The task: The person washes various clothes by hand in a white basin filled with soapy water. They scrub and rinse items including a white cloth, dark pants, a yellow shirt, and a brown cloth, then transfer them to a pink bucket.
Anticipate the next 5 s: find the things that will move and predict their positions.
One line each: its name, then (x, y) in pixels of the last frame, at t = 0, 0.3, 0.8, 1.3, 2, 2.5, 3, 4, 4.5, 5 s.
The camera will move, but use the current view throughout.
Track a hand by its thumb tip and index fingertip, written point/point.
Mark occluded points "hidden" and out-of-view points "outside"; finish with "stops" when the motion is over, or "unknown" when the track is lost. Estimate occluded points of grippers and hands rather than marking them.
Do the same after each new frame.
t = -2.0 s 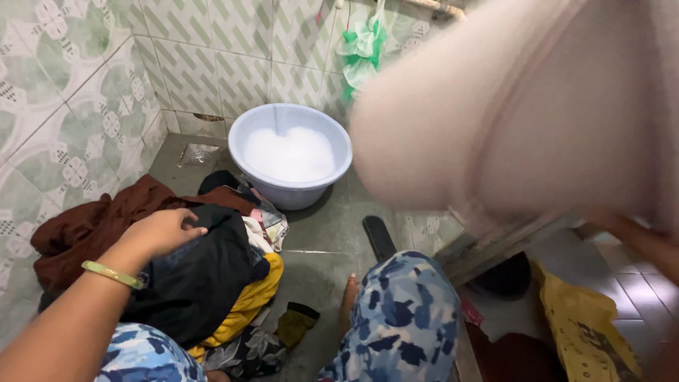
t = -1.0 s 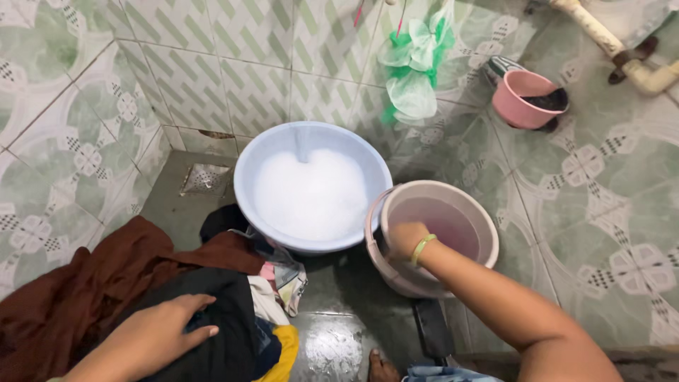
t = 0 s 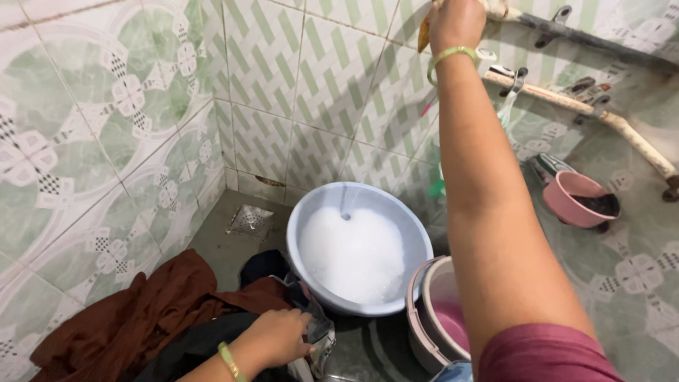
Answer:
bluish-white plastic basin: (359, 248) (359, 248) (354, 238) (348, 260) (335, 283) (344, 287) (315, 298) outside stops
black garment: (196, 348) (196, 348) (196, 348) (196, 348) (196, 348) (196, 348) outside (246, 294) outside (128, 342)
left hand: (309, 351)/(305, 328) outside/(276, 358) outside outside/(188, 373) outside/(247, 373) outside/(175, 376) outside/(171, 368) outside/(107, 341) (193, 373)/(188, 348) (57, 352)/(56, 326)
right hand: (437, 2)/(447, 3) (400, 52)/(428, 35) (300, 290)/(313, 264) (318, 322)/(326, 297) (282, 338)/(298, 328) (271, 328)/(288, 318) (279, 359)/(289, 346) (355, 245)/(330, 227) outside/(139, 359) outside/(169, 351)

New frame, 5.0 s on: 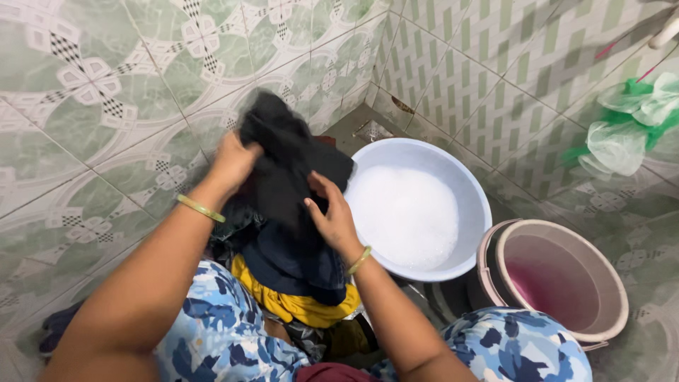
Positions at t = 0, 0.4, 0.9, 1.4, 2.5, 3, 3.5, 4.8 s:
black garment: (289, 170) (228, 132) (302, 176) stops
dark blue jeans: (292, 265) (279, 240) (317, 198) (229, 167) (222, 191) stops
white cloth: (381, 238) (381, 238) (381, 238) (381, 238) (311, 210) (449, 146) (413, 206) (395, 229)
black and grey floral garment: (308, 340) (308, 340) (308, 340) (308, 235) (264, 247) stops
left hand: (260, 150)/(260, 137) (215, 139)/(197, 96) (285, 204)/(293, 143) (222, 136)/(206, 117) (297, 218)/(290, 146) (411, 290)/(386, 229) (399, 162)/(397, 155) (419, 268)/(419, 262)
right hand: (309, 204)/(318, 177) (300, 256)/(305, 231) (360, 195)/(361, 172) (319, 212)/(328, 202) (330, 157)/(325, 146) unknown

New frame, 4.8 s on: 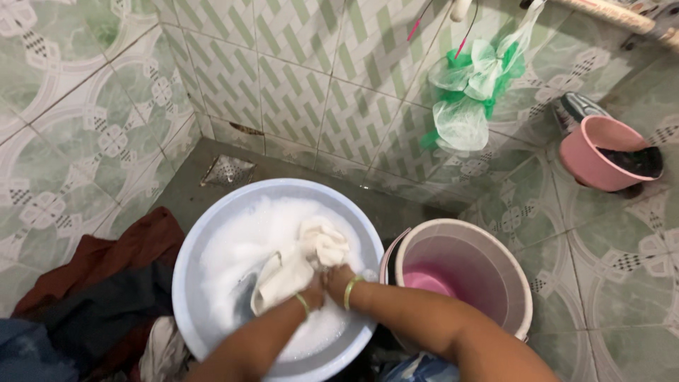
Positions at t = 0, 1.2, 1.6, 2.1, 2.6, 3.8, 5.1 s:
white cloth: (299, 265) (298, 286) (302, 274) (300, 288) (285, 275) (266, 264) (425, 245)
left hand: (334, 312)/(333, 300) (292, 278)/(297, 260) (315, 282)/(292, 251) (291, 288)/(293, 278) (285, 257)/(273, 239) (216, 277)/(228, 251) (228, 241)/(232, 237)
right hand: (337, 297)/(324, 275) (335, 322)/(329, 301) (335, 304)/(328, 282) (331, 303)/(327, 288) (293, 306)/(287, 266) (320, 264)/(300, 258) (532, 219)/(491, 190)

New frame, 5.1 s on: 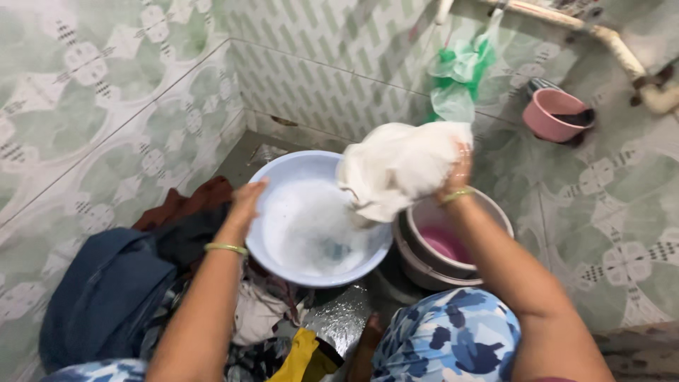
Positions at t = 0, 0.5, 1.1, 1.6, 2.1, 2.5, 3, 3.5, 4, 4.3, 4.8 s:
pale pink nested buckets: (448, 242) (448, 242) (432, 212) (426, 186) (438, 215) (440, 234) (447, 227) stops
dark blue jeans: (106, 297) (106, 297) (112, 297) (122, 292) (132, 286) (107, 303) (227, 267) (305, 217) (288, 251) (310, 218) (309, 244)
white cloth: (401, 168) (473, 198) (426, 239) stops
left hand: (262, 183)/(263, 186) (124, 295)/(104, 308) (129, 298)/(117, 306) unknown
right hand: (465, 136)/(442, 126) (517, 169)/(504, 168) (433, 236)/(426, 224) (431, 209)/(427, 206) (432, 244)/(429, 241) (426, 249)/(425, 237) (300, 228)/(289, 183) (366, 155)/(363, 147) (329, 202)/(334, 194) (359, 199)/(345, 162) (327, 234)/(327, 211)

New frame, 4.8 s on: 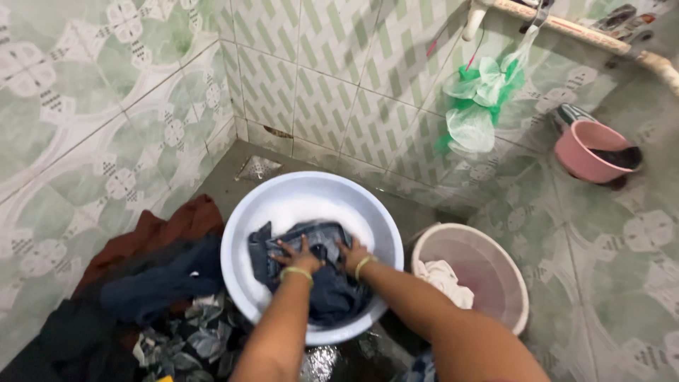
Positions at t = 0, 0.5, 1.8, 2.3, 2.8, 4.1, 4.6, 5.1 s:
dark blue jeans: (313, 271) (323, 288) (319, 251) (404, 203) (396, 193) (350, 247) (331, 260) (336, 269)
left hand: (325, 260)/(302, 233) (315, 280)/(305, 258) (336, 283)/(263, 254) (324, 234)/(305, 230) (358, 255)/(320, 246) (280, 237)/(294, 217) (259, 264)/(280, 240) (280, 247)/(289, 239)
right hand: (335, 264)/(337, 238) (329, 288)/(332, 268) (316, 187)/(322, 170) (500, 129)/(500, 105) (480, 125)/(474, 109) (373, 219)/(364, 210) (363, 241)/(350, 219) (353, 236)/(340, 232)

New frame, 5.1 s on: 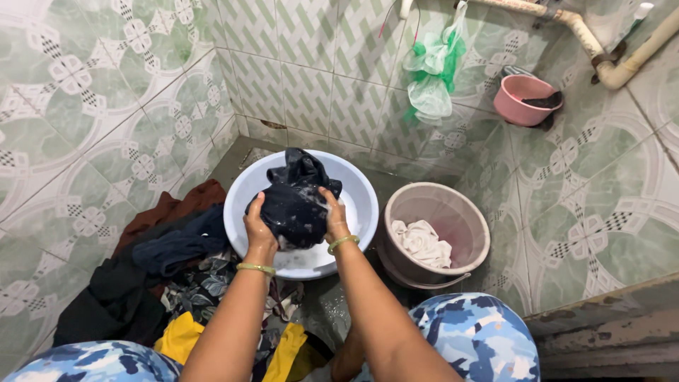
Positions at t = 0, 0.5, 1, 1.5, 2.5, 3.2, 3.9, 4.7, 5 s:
black garment: (111, 302) (111, 302) (111, 302) (111, 302) (111, 302) (105, 299) (283, 227) (287, 155) (314, 197)
dark blue jeans: (297, 202) (312, 214) (363, 289) (360, 279) (360, 279) (360, 279) hidden hidden hidden
yellow shirt: (180, 337) (180, 337) (180, 337) (180, 337) (203, 225) (235, 219) stops
left hand: (260, 196)/(268, 193) (277, 204)/(290, 202) (375, 269)/(364, 261) (280, 294)/(280, 292) (227, 229)/(232, 222) (154, 244)/(151, 236) (259, 272)/(206, 230) (283, 190)/(244, 136) (279, 230)/(254, 201)
right hand: (322, 188)/(314, 189) (336, 194)/(337, 196) (367, 200)/(376, 189) (306, 241)/(314, 232) (256, 203)/(267, 175) (279, 226)/(284, 192) (346, 155)/(334, 150) (310, 159)/(322, 140) (346, 203)/(352, 181)

